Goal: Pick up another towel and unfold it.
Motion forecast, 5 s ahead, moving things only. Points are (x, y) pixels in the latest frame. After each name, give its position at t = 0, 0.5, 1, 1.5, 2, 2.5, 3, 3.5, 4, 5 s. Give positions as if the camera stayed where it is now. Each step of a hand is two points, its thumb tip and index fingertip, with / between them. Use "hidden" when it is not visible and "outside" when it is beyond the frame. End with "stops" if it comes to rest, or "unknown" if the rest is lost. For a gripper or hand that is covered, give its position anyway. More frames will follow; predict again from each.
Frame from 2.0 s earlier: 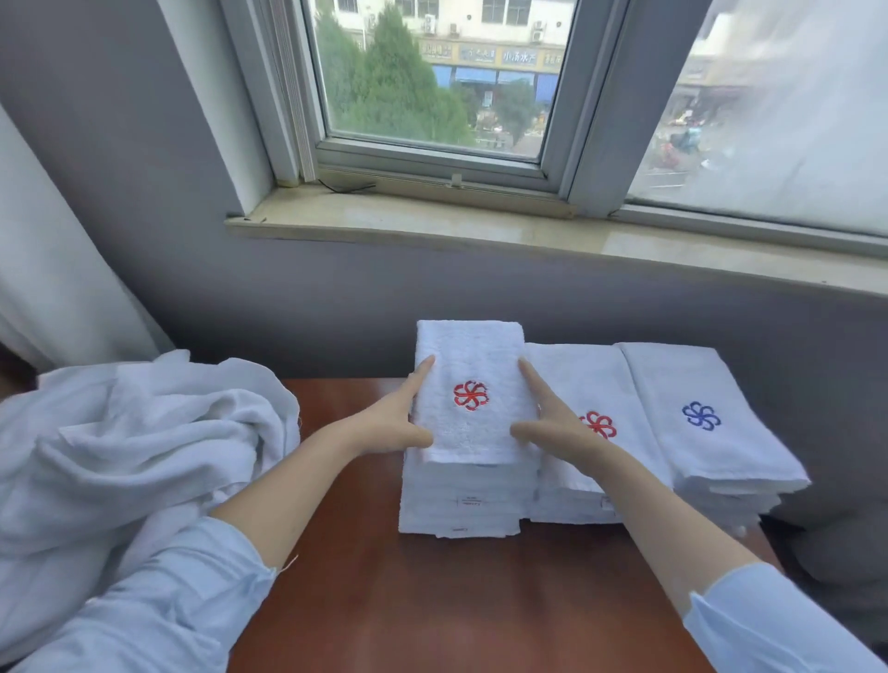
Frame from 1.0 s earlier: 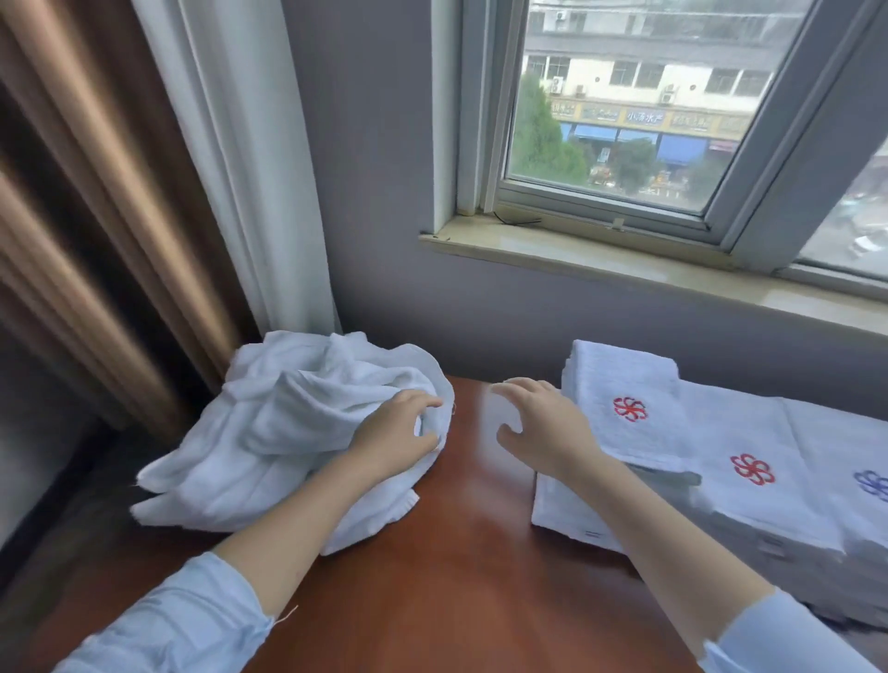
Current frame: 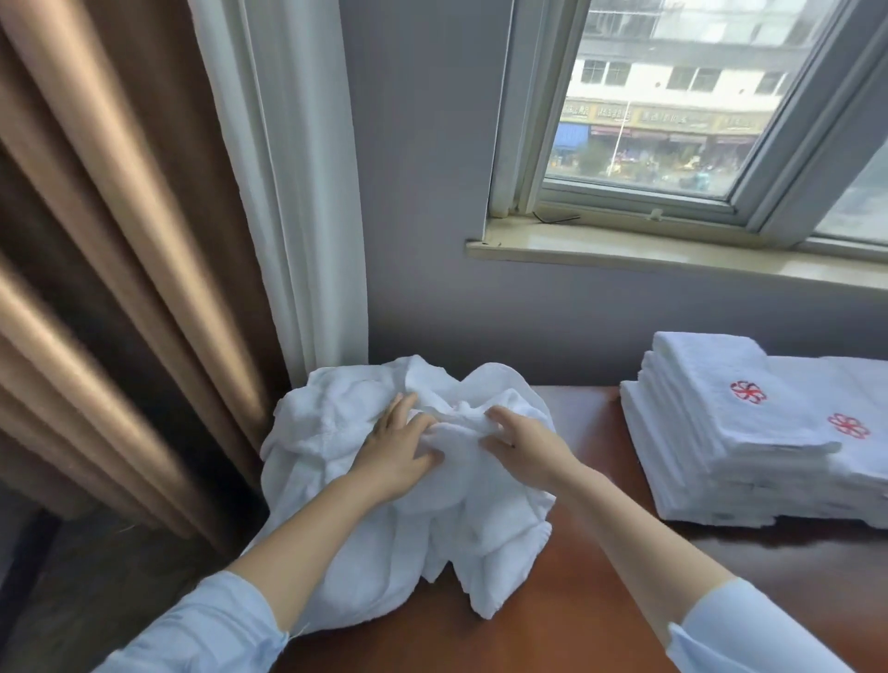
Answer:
white towel with blue flower: (458, 451) (581, 480) (683, 649) outside outside outside outside outside outside outside
left hand: (440, 451)/(435, 427) (597, 444)/(586, 435) outside/(692, 657) outside outside/(620, 669) (607, 656)/(641, 640) outside/(651, 650) outside/(678, 654) outside outside
right hand: (485, 436)/(490, 433) (646, 424)/(657, 436) outside outside outside outside outside outside/(741, 643) outside/(778, 671) outside

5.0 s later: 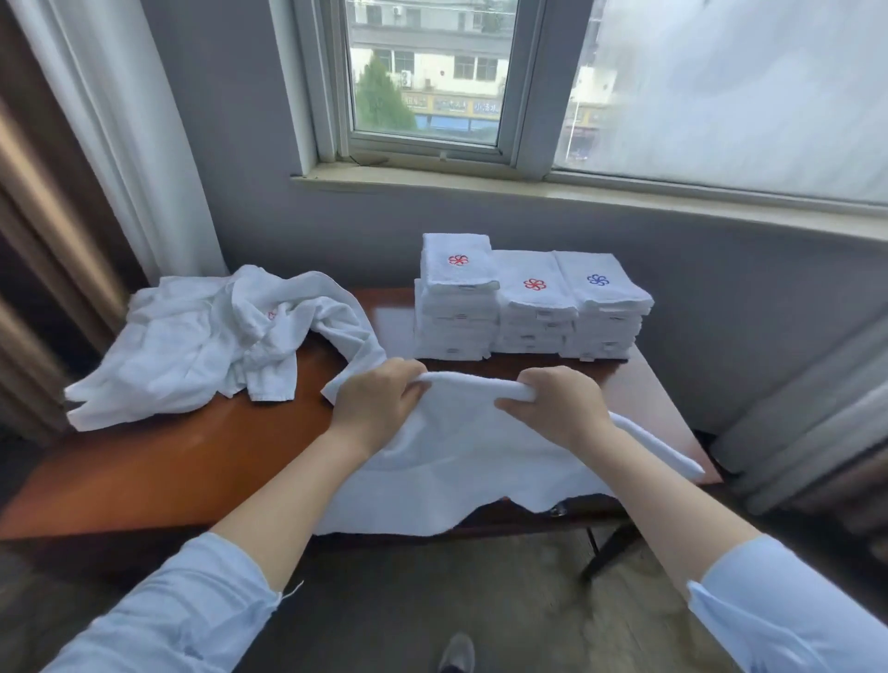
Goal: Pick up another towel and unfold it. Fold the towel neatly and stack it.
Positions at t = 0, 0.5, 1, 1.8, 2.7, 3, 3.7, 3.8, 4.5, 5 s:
white towel with blue flower: (465, 451) (485, 464) (493, 433) (499, 432) (522, 446) (522, 446) (455, 428) (447, 419) (429, 415) (437, 406)
crumpled white towel: (344, 326) (344, 326) (344, 326) (344, 326) (344, 326) (351, 357) (343, 333) stops
left hand: (425, 375)/(419, 380) (459, 386)/(450, 389) (451, 371)/(464, 351) (551, 414)/(540, 385) (415, 391)/(418, 376) (372, 410)/(392, 387) (333, 339)/(347, 368) (326, 322)/(343, 352) (343, 383)/(361, 369) (480, 415)/(492, 403)
right hand: (500, 398)/(532, 402) (526, 407)/(566, 407) (544, 371)/(529, 354) (593, 392)/(593, 384) (455, 381)/(441, 363) (405, 404)/(399, 397) (370, 359)/(361, 353) (367, 349)/(358, 341) (411, 402)/(412, 388) (552, 414)/(554, 395)

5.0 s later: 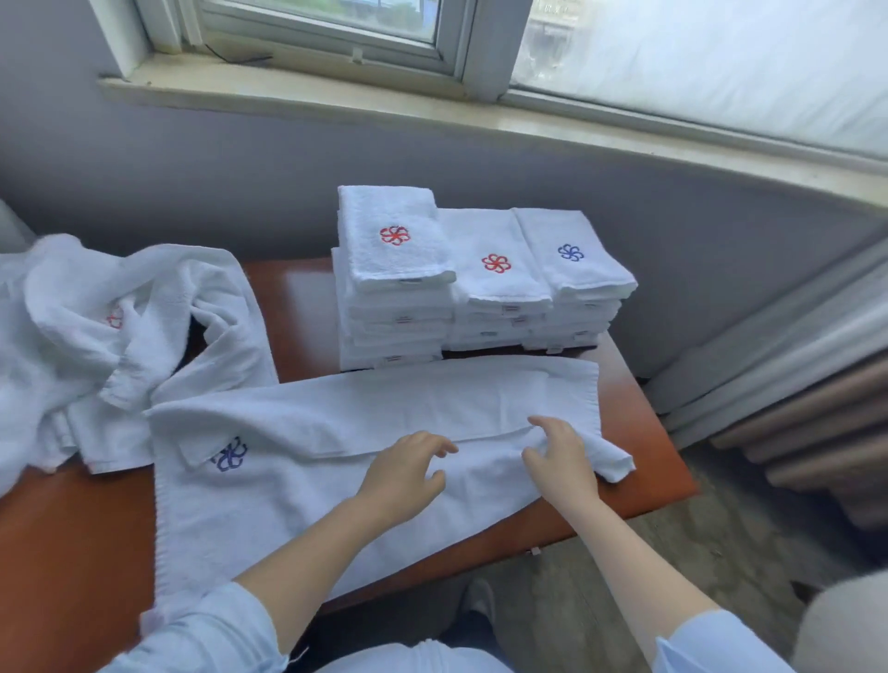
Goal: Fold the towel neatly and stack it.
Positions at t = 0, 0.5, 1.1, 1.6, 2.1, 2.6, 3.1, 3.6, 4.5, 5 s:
white towel with blue flower: (382, 458) (419, 464) (448, 428) (431, 436) (476, 449) (499, 447) (508, 440) (505, 444) (524, 452) (521, 457)
left hand: (441, 466)/(454, 444) (583, 438)/(585, 413) (601, 418)/(604, 412) (566, 428)/(571, 414) (599, 422)/(603, 422) (607, 408)/(612, 407) (608, 402)/(613, 401) (601, 414)/(602, 400) (607, 432)/(600, 410) (449, 477)/(444, 455)
right hand: (530, 450)/(530, 420) (631, 466)/(611, 431) (663, 468)/(641, 463) (623, 452)/(605, 445) (630, 412)/(649, 419) (616, 381)/(601, 359) (608, 356)/(596, 353) (625, 360)/(609, 350) (638, 409)/(618, 402) (507, 441)/(480, 427)

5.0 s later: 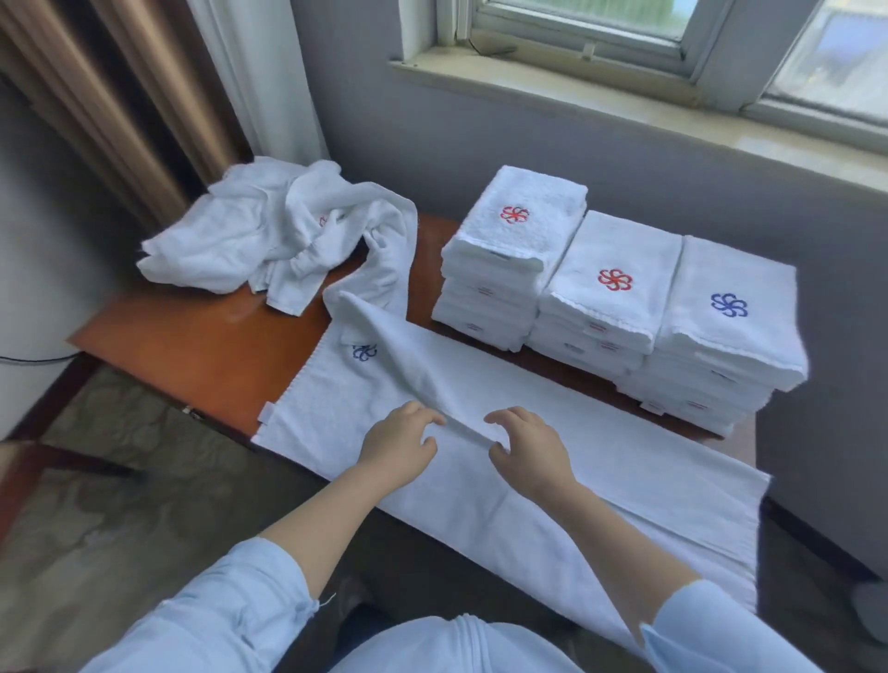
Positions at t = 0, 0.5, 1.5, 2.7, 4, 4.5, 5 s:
white towel with blue flower: (506, 465) (468, 435) (456, 425) (443, 442) (450, 406) (473, 412) (458, 413)
left hand: (430, 432)/(443, 417) (328, 360)/(338, 344) (316, 353)/(321, 347) (274, 447)/(297, 423) (312, 325)/(307, 328) (335, 341)/(354, 329) (465, 420)/(484, 424)
right hand: (500, 440)/(487, 415) (379, 373)/(376, 351) (341, 375)/(346, 363) (333, 482)/(339, 461) (432, 364)/(424, 360) (434, 379)/(434, 365) (528, 476)/(536, 452)

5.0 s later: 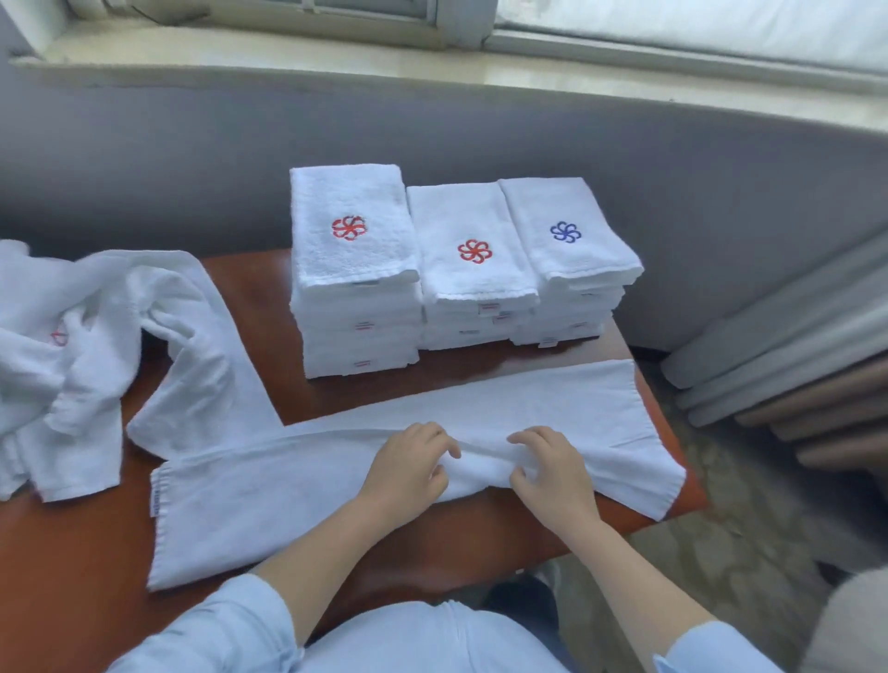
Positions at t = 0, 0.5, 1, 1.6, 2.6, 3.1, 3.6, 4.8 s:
white towel with blue flower: (416, 458) (448, 457) (467, 448) (460, 430) (490, 442) (498, 466) (408, 464) (448, 475)
left hand: (435, 463)/(452, 454) (576, 482)/(586, 459) (588, 450)/(581, 451) (564, 379)/(560, 379) (639, 406)/(626, 378) (603, 384)/(586, 390) (443, 428)/(446, 410) (540, 492)/(523, 428)
right hand: (517, 471)/(509, 445) (641, 497)/(624, 472) (645, 460)/(642, 464) (625, 385)/(612, 346) (650, 367)/(651, 372) (591, 392)/(572, 385) (513, 435)/(495, 394) (559, 469)/(551, 402)

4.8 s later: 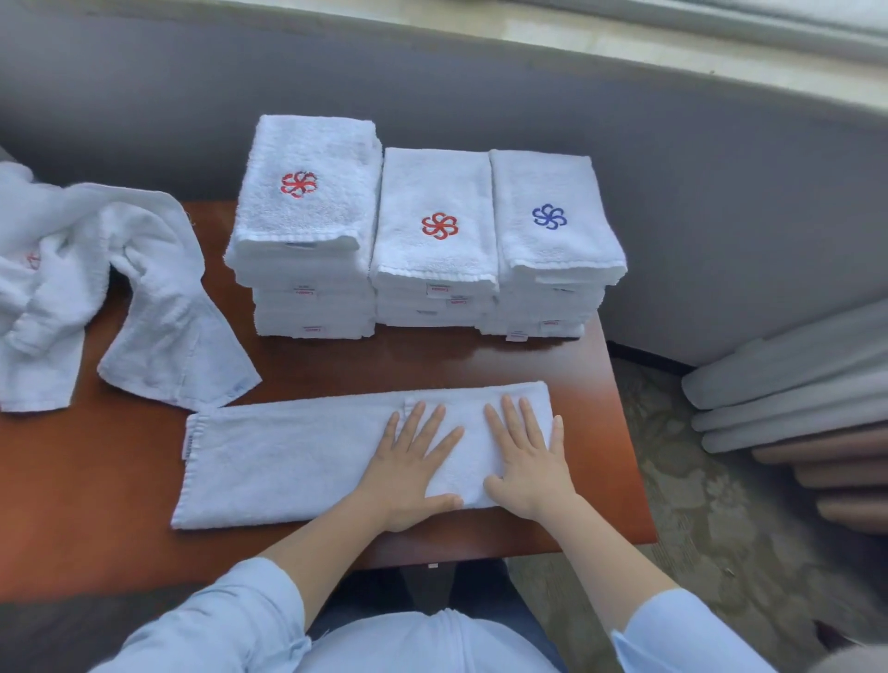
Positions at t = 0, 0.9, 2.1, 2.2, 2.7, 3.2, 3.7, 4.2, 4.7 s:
white towel with blue flower: (368, 458) (428, 461) (371, 466) (371, 472) (404, 459) (482, 445) (499, 449) (495, 448) (475, 449)
left hand: (461, 493)/(458, 424) (316, 446)/(310, 406) (234, 426)/(245, 430) (238, 420)/(247, 432) (365, 389)/(364, 385) (549, 374)/(550, 377) (571, 388)/(574, 388) (546, 394)/(574, 381) (486, 455)/(497, 440)
right hand: (491, 473)/(495, 402) (395, 463)/(375, 423) (234, 525)/(246, 511) (248, 518)/(251, 514) (383, 484)/(378, 509) (565, 474)/(569, 466) (600, 469)/(607, 457) (572, 448)/(595, 439) (523, 502)/(588, 472)

